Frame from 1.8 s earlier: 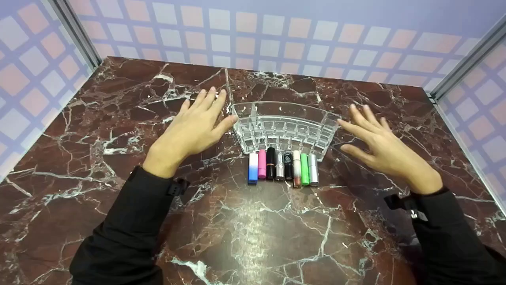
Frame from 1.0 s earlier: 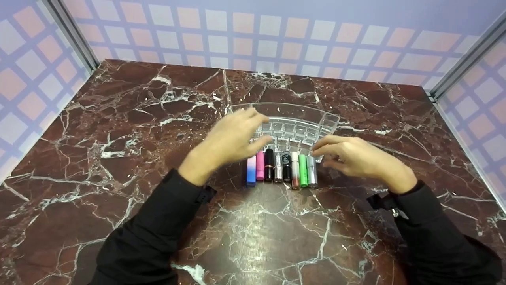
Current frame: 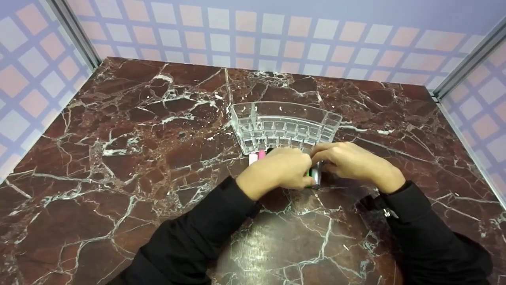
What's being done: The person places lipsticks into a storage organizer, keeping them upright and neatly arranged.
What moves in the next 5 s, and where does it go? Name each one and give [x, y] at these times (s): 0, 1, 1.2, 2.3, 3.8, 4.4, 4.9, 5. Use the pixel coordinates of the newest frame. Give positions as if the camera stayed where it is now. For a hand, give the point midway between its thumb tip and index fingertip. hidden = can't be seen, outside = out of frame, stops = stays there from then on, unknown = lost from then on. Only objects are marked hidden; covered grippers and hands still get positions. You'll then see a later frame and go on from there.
silver lipstick: [315, 173] [319, 170] [321, 167] [315, 135] [324, 126] [328, 122] stops
left hand: [303, 179] [312, 182] [313, 179] [302, 147] [314, 134] [320, 130] stops
right hand: [313, 165] [318, 166] [319, 162] [320, 125] [325, 111] [329, 108] stops

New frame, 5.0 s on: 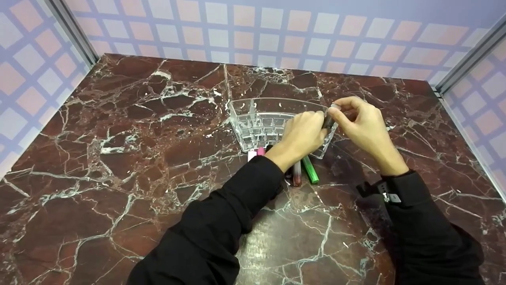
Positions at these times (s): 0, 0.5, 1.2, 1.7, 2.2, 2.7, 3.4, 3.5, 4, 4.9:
left hand: [320, 124] [320, 127] [317, 130] [317, 131] [318, 131] [316, 131] [313, 124] [307, 120] [271, 122] [248, 136]
right hand: [329, 105] [327, 109] [327, 113] [326, 115] [326, 116] [326, 116] [330, 109] [332, 105] [326, 100] [263, 135]

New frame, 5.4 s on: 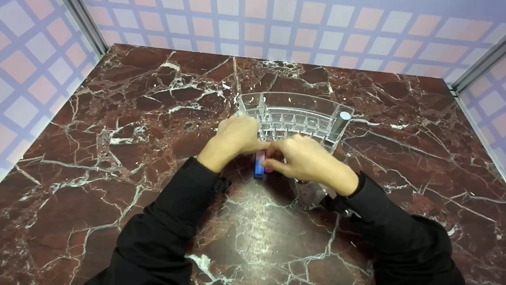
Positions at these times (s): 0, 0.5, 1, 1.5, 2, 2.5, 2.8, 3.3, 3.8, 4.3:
blue and pale pink gradient lipstick: [259, 164] [257, 165] [255, 165] [254, 165] [252, 160] [255, 145] [262, 131] [265, 114] [264, 107] [264, 105]
left hand: [259, 143] [255, 149] [256, 151] [256, 151] [254, 145] [253, 127] [256, 118] [260, 104] [264, 98] [265, 97]
right hand: [260, 160] [260, 167] [258, 168] [257, 169] [260, 169] [258, 156] [262, 142] [266, 121] [263, 115] [262, 108]

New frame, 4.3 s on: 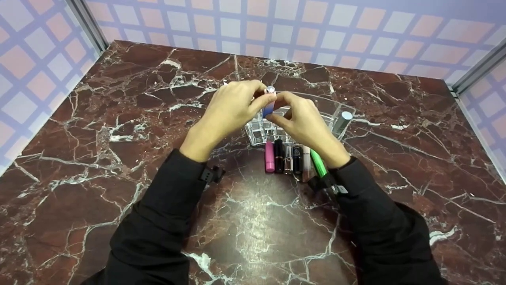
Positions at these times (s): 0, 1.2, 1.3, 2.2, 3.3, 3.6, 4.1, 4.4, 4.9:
blue and pale pink gradient lipstick: [269, 103] [259, 108] [259, 109] [258, 114] stops
left hand: [267, 96] [258, 99] [258, 100] [257, 105] [255, 106] [255, 106] [255, 105] [256, 104] [256, 97]
right hand: [264, 107] [255, 111] [256, 111] [257, 114] [257, 116] [258, 115] [257, 115] [258, 114] [267, 112]

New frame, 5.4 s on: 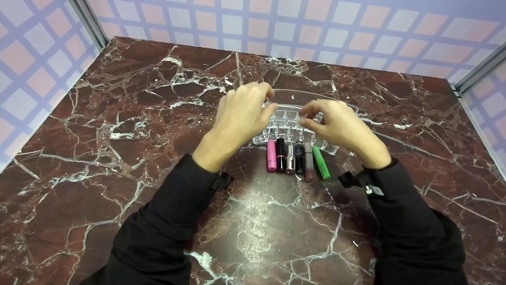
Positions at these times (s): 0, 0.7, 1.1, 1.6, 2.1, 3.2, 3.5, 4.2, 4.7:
green lipstick: [320, 162] [320, 162] hidden hidden hidden [329, 156] [328, 154] [326, 146] [322, 141]
left hand: [270, 99] [313, 150] [326, 160] [325, 162] [326, 164] [321, 171] [321, 165] [308, 155] [303, 150]
right hand: [297, 118] [316, 140] [317, 143] [315, 147] [318, 145] [320, 153] [323, 149] [324, 143] [327, 137]

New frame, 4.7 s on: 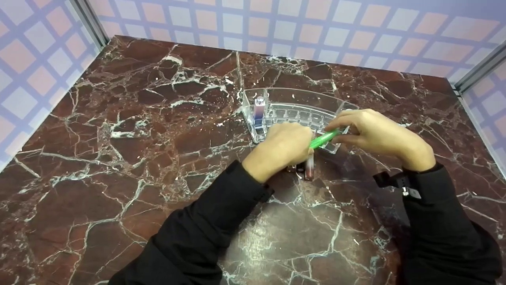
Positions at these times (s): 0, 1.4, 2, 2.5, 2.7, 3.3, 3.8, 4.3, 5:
green lipstick: [323, 139] [331, 117] [333, 114] [340, 109] [341, 108] [337, 111] stops
left hand: [304, 149] [311, 126] [319, 127] [332, 120] [329, 121] [323, 119] stops
right hand: [327, 135] [336, 113] [334, 107] [338, 98] [337, 98] [334, 104] [333, 105] stops

